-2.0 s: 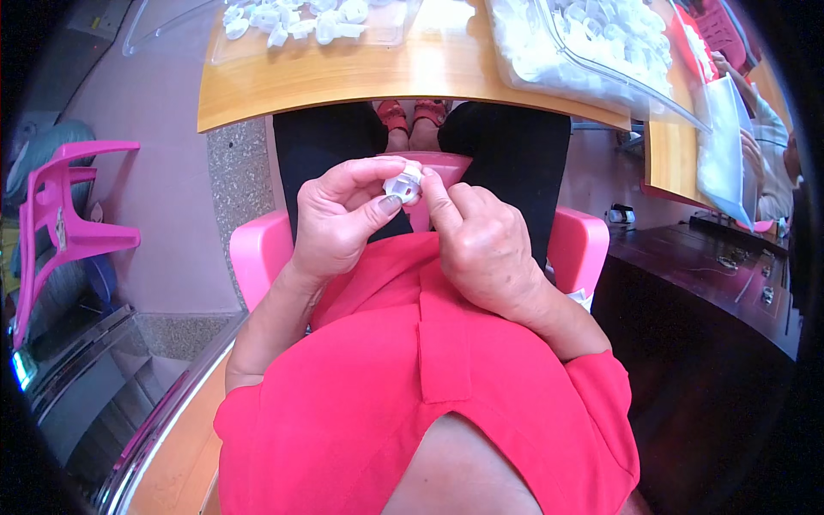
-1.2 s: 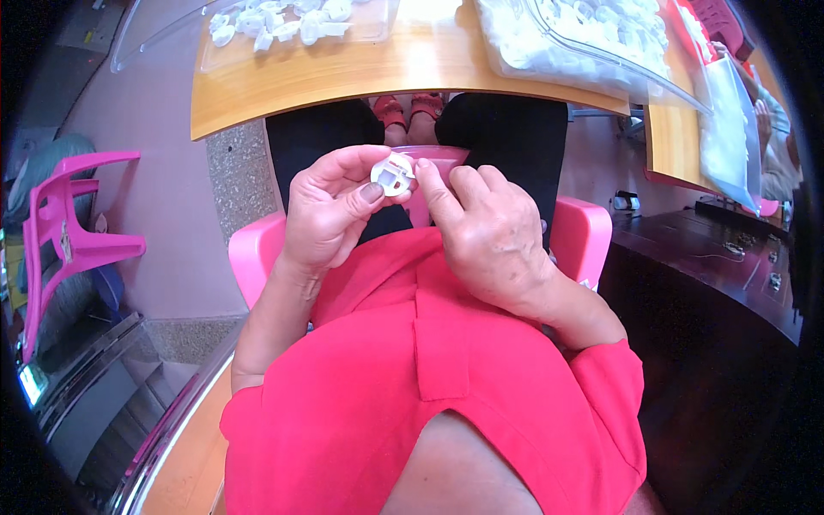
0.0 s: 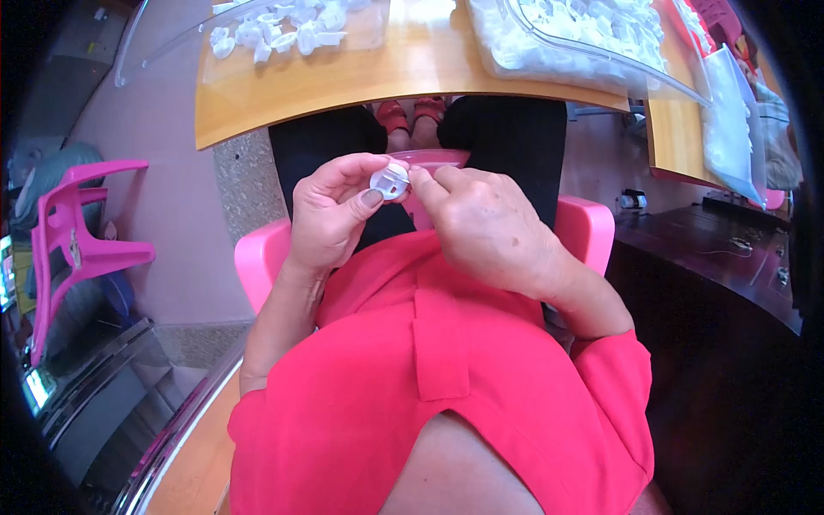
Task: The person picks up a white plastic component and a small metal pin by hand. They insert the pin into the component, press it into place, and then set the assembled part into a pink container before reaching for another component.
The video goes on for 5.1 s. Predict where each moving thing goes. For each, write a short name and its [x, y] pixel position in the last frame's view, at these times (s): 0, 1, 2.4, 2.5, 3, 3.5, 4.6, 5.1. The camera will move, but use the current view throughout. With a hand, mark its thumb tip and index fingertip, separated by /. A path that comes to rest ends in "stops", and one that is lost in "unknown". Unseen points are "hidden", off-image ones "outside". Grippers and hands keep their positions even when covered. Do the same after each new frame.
round white plastic component: [390, 183] [385, 174] [388, 184] [389, 187] [394, 190] [386, 185] [375, 179] [379, 168]
left hand: [380, 197]/[383, 161] [384, 192]/[379, 154] [374, 183]/[394, 161] [378, 185]/[396, 167] [387, 187]/[400, 176] [361, 176]/[387, 162] [357, 170]/[381, 162] [353, 161]/[367, 142]
right hand: [439, 209]/[430, 183] [418, 213]/[411, 172] [426, 214]/[420, 177] [421, 213]/[423, 184] [431, 223]/[435, 210] [438, 222]/[429, 185] [430, 212]/[435, 195] [436, 211]/[437, 191]

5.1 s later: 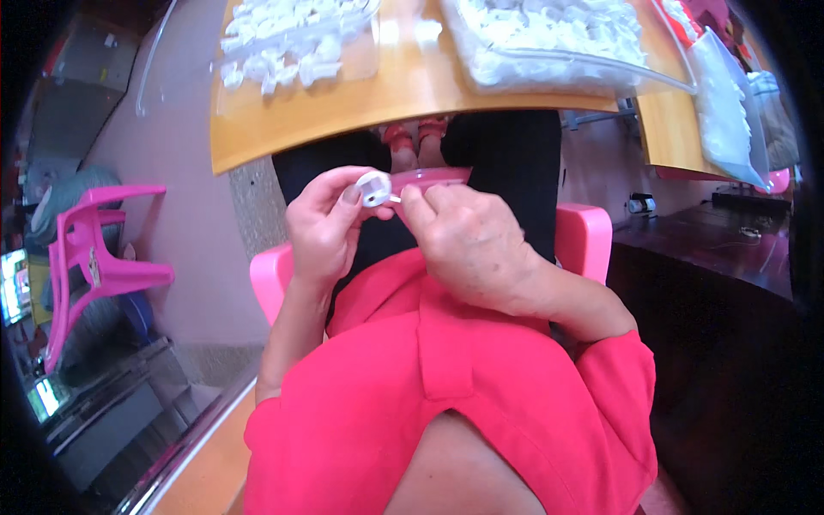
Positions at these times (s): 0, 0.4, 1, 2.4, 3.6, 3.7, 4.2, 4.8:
round white plastic component: hidden hidden hidden [391, 193] [376, 227] [377, 227] [379, 228] [382, 216]
small screwdriver with thin metal shaft: [395, 198] [430, 195] [438, 185] [408, 180] [398, 230] [399, 231] [401, 228] [405, 222]
left hand: [349, 184]/[362, 167] outside [449, 8]/[457, 6] [368, 206]/[377, 176] [379, 249]/[375, 199] [380, 247]/[379, 203] [386, 251]/[382, 208] [386, 238]/[380, 196]
right hand: [425, 225]/[425, 207] [456, 220]/[456, 211] [463, 210]/[458, 199] [426, 204]/[414, 182] [435, 250]/[404, 221] [434, 253]/[403, 222] [434, 251]/[403, 220] [440, 237]/[411, 215]

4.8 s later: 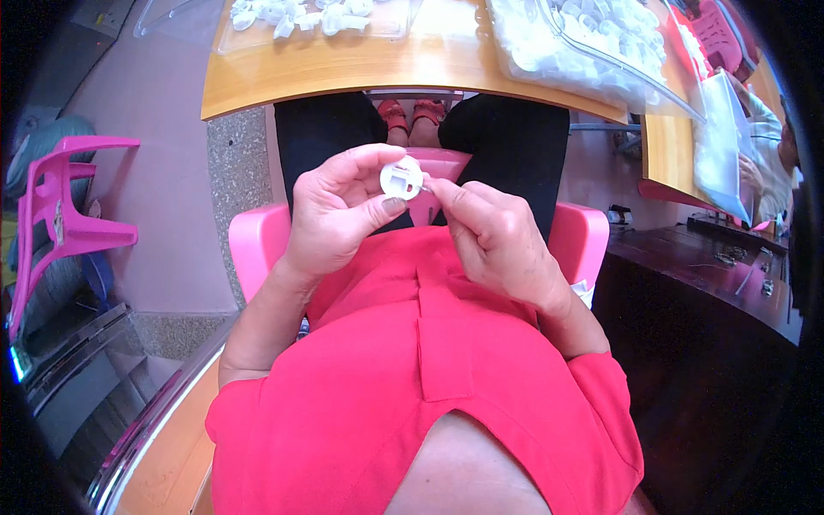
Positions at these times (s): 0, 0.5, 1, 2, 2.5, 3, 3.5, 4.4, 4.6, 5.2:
round white plastic component: [402, 179] [403, 184] [403, 185] [408, 199] [404, 188] [406, 201] [399, 171] stops
small screwdriver with thin metal shaft: [425, 189] [421, 184] [421, 184] [420, 202] [418, 190] [423, 199] [419, 174] [408, 182] [407, 188] [433, 168]
left hand: [403, 204]/[403, 156] [407, 213]/[404, 158] [410, 216]/[405, 159] [412, 222]/[415, 174] [401, 210]/[407, 163] [403, 218]/[413, 177] [404, 195]/[399, 149] [405, 197]/[401, 158] [406, 198]/[406, 166] [404, 197]/[401, 157]
right hand: [459, 211]/[435, 182] [458, 211]/[433, 173] [458, 217]/[435, 175] [447, 219]/[441, 186] [449, 222]/[441, 180] [453, 217]/[449, 199] [445, 210]/[436, 180] [430, 212]/[428, 181] [430, 209]/[430, 189] [462, 205]/[456, 182]

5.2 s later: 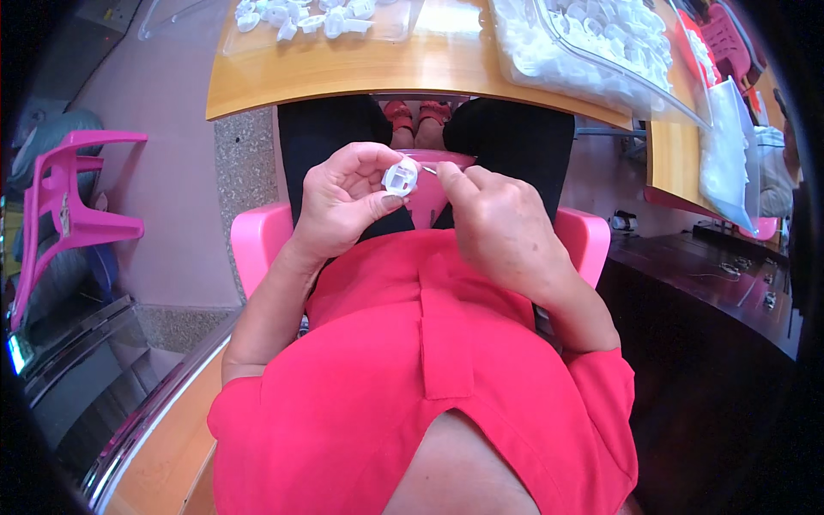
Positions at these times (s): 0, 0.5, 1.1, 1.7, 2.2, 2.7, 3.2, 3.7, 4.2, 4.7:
round white plastic component: hidden hidden hidden hidden [585, 46] [387, 219] [407, 242] [357, 236] [358, 251] [360, 243]
small screwdriver with thin metal shaft: [430, 170] [424, 181] [443, 178] [442, 176] [437, 183] [413, 186] [395, 203] [397, 240] [387, 247] [387, 237]
left hand: [402, 199]/[399, 159] [389, 191]/[394, 146] outside [537, 6]/[539, 13] [577, 54]/[603, 14] [374, 249]/[381, 196] [374, 232]/[396, 213] [345, 256]/[353, 200] [354, 279]/[356, 231] [360, 265]/[358, 223]
right hand: [458, 208]/[453, 185] [463, 215]/[450, 185] [463, 205]/[459, 190] [462, 200]/[460, 191] [459, 207]/[451, 195] [445, 219]/[427, 191] [430, 235]/[417, 220] [430, 256]/[406, 233] [420, 275]/[394, 241] [420, 257]/[387, 229]

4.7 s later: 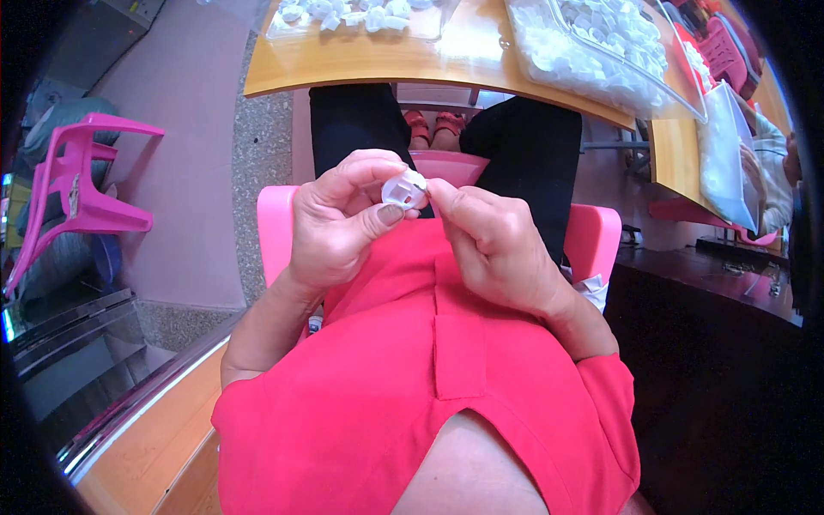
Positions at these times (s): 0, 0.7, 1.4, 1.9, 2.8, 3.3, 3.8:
small screwdriver with thin metal shaft: [426, 193] [427, 186] [423, 199] [425, 183] [417, 184] [416, 187] [431, 177]
right hand: [455, 216]/[428, 183] [458, 222]/[442, 175] [449, 221]/[448, 197] [457, 221]/[453, 193] [444, 217]/[435, 174] [441, 205]/[447, 194] [471, 214]/[450, 174]

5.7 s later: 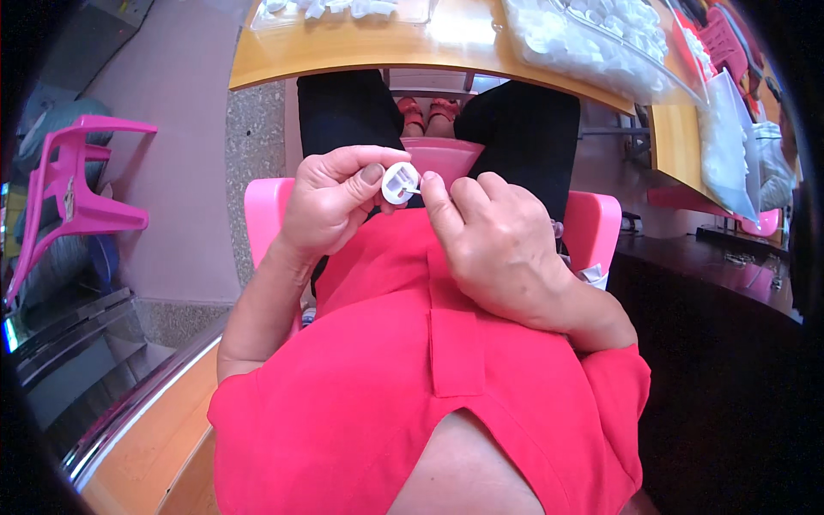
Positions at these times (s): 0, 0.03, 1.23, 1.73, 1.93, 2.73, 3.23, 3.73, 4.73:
round white plastic component: hidden hidden hidden hidden hidden [473, 145] [429, 176] [416, 172] [415, 165]
small screwdriver with thin metal shaft: [415, 191] [415, 192] [449, 163] [448, 169] [448, 169] [492, 125] [459, 165] [437, 180] [441, 167]
left hand: [377, 168]/[403, 155] [379, 169]/[405, 157] outside [555, 47]/[558, 39] [573, 26]/[571, 19] [472, 166]/[475, 112] [417, 193]/[433, 143] [408, 190]/[426, 148] [403, 171]/[420, 138]
right hand: [455, 216]/[440, 174] [454, 217]/[439, 176] [479, 189]/[470, 171] [476, 196]/[465, 180] [476, 195]/[464, 178] [488, 149]/[479, 119] [471, 191]/[459, 154] [466, 212]/[447, 169] [480, 197]/[453, 156]

